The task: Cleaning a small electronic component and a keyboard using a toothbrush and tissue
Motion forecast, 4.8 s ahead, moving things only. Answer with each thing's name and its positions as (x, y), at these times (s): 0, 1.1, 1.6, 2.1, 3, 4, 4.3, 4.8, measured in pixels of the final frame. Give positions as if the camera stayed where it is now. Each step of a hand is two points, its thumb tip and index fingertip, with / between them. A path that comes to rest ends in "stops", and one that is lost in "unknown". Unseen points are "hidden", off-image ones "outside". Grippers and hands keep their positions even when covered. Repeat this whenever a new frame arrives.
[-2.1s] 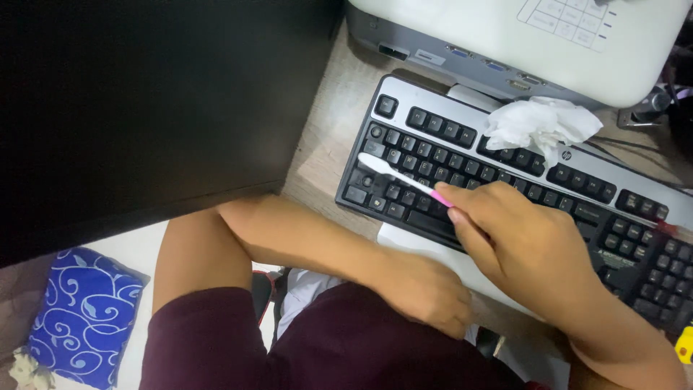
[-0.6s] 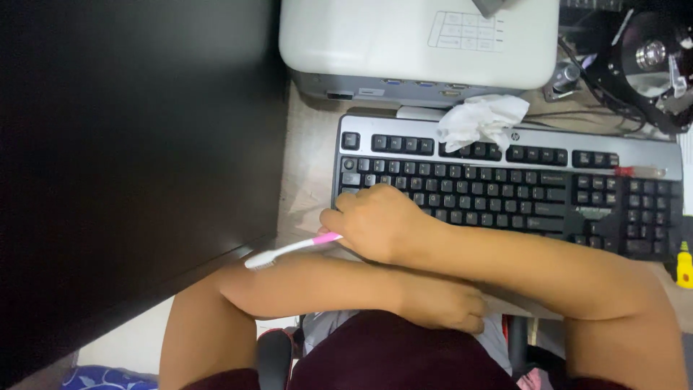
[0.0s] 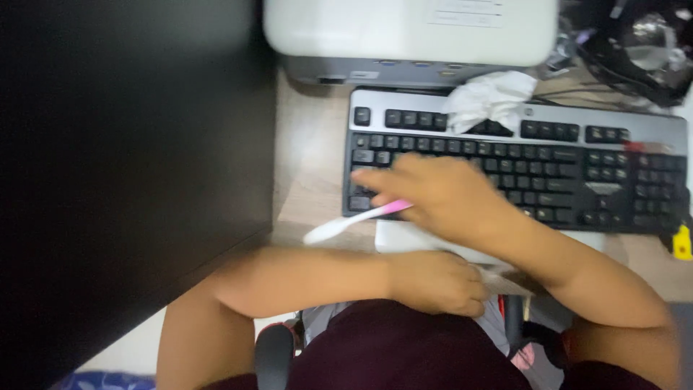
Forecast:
pink and white toothbrush: (392, 207) outside outside (609, 265) (571, 258) (590, 251) (515, 210) (422, 188)
black and silver keyboard: (518, 166) (518, 174) (527, 179) (524, 176) (514, 183) (509, 167) stops
black keycap: hidden hidden hidden hidden hidden (347, 109) (349, 91) (356, 103)
left hand: (467, 312)/(467, 306) (353, 165)/(354, 156) (364, 160)/(361, 146) (362, 159)/(365, 146) (343, 112)/(345, 100) (339, 107)/(344, 97) (342, 94)/(346, 80) (350, 104)/(357, 90)
right hand: (381, 204)/(358, 179) outside outside/(684, 223) (588, 260)/(572, 240) (560, 252)/(568, 245) (576, 238)/(586, 239) (523, 225)/(512, 202) (454, 200)/(423, 185)

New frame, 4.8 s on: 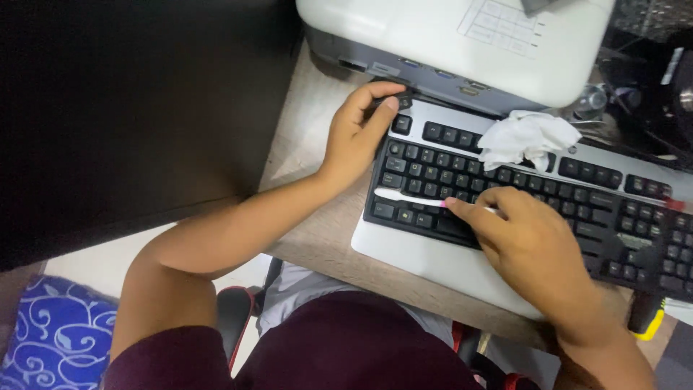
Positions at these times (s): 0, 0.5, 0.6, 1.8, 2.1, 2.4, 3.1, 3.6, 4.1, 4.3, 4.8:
pink and white toothbrush: (446, 204) (453, 210) (457, 208) (445, 217) (442, 212) (445, 211) (446, 211) (455, 224) (453, 222) (443, 216) (450, 226)
black keycap: (396, 102) (400, 106) (401, 106) (406, 110) stops
left hand: (390, 102)/(400, 89) (395, 105)/(406, 93) (395, 104)/(406, 93) (403, 109)/(414, 101) stops
right hand: (477, 223)/(448, 201) (487, 233)/(456, 210) (491, 229)/(461, 207) (477, 234)/(451, 213) (481, 227)/(449, 209) (483, 228)/(452, 209) (483, 236)/(453, 210) (480, 245)/(458, 221) (482, 245)/(458, 218) (467, 239)/(446, 211) (480, 245)/(451, 220)

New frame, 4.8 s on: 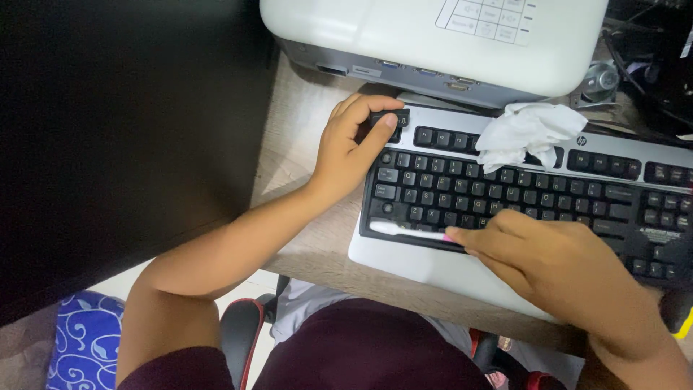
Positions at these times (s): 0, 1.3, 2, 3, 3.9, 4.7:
pink and white toothbrush: (446, 236) (457, 218) (466, 224) (455, 233) (450, 228) (455, 231)
right hand: (480, 255)/(447, 230) (483, 243)/(465, 215) (496, 245)/(476, 218) (491, 264)/(467, 234) (478, 261)/(458, 227) (483, 256)/(464, 227)

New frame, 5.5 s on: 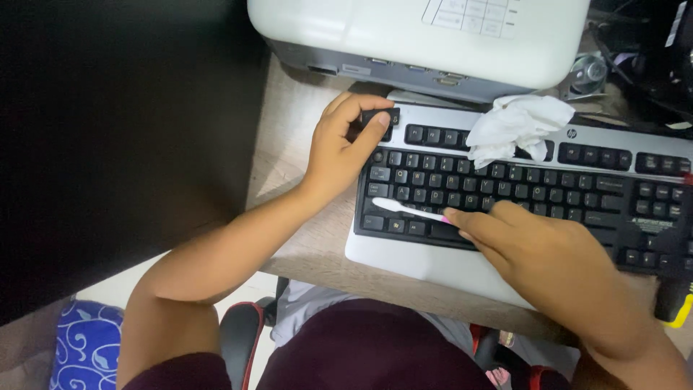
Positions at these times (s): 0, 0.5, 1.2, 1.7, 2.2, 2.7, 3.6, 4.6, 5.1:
right hand: (472, 238)/(454, 214) (470, 239)/(452, 214) (468, 238)/(448, 211) (463, 245)/(441, 215) (479, 240)/(458, 215) (457, 239)/(439, 213) (483, 237)/(464, 215) (478, 239)/(456, 218) (461, 244)/(442, 223)

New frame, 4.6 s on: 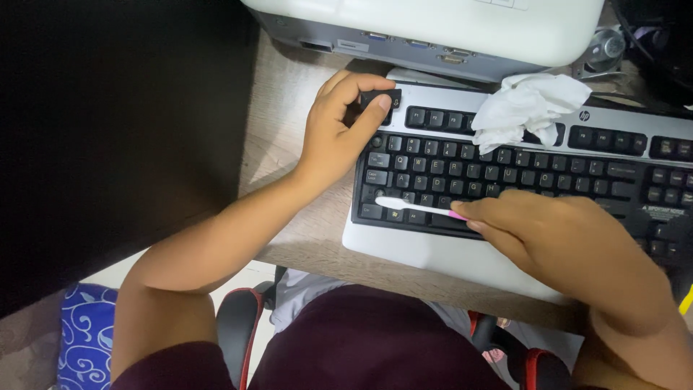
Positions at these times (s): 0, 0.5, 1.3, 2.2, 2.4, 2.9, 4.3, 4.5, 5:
pink and white toothbrush: (454, 213) (437, 213) (467, 213) (442, 211) (462, 212) (457, 214) (442, 210) (434, 208) (429, 217)
right hand: (481, 228)/(458, 206) (462, 233)/(443, 210) (497, 239)/(477, 213) (463, 226)/(443, 205) (496, 230)/(469, 206) (480, 230)/(463, 208) (466, 234)/(452, 206) (453, 227)/(442, 206) (448, 231)/(436, 212)

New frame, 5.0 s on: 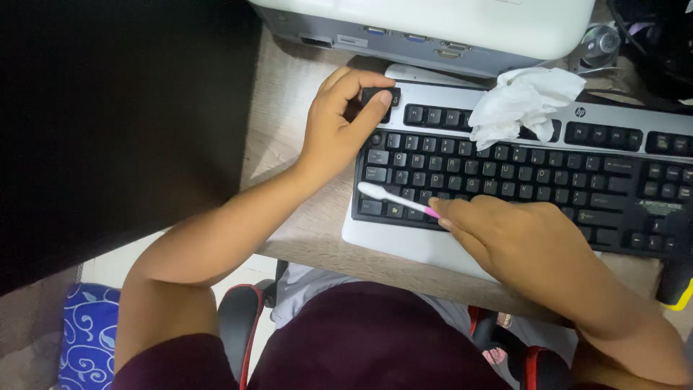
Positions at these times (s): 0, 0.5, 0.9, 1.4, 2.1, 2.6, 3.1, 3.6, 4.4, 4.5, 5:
pink and white toothbrush: (430, 211) (478, 190) (454, 214) (434, 207) (497, 147) (461, 139) stops
crumpled white tissue: (524, 104) (524, 104) (524, 104) (524, 104) (524, 104) (524, 104) (524, 104) (521, 105) (499, 131) (493, 134) (461, 154)
black keycap: (381, 96) (381, 100) (382, 100) (382, 100) (377, 91) (374, 87) (396, 112) (417, 135) (424, 144) (425, 145) (423, 161)
left hand: (385, 95)/(392, 88) (385, 99)/(392, 90) (385, 99)/(393, 91) (387, 98)/(393, 92) (372, 87)/(384, 79) (370, 84)/(381, 72) (399, 124)/(400, 96) (414, 147)/(410, 130) (417, 156)/(425, 138) (417, 158)/(426, 140) (419, 167)/(431, 153)
right hand: (449, 226)/(436, 207) (502, 206)/(486, 183) (486, 233)/(466, 208) (460, 229)/(447, 204) (519, 164)/(510, 141) (476, 146)/(468, 136) (503, 133)/(507, 125) (523, 117)/(532, 104) (478, 158)/(471, 130) (479, 153)/(482, 139) (449, 162)/(447, 145)

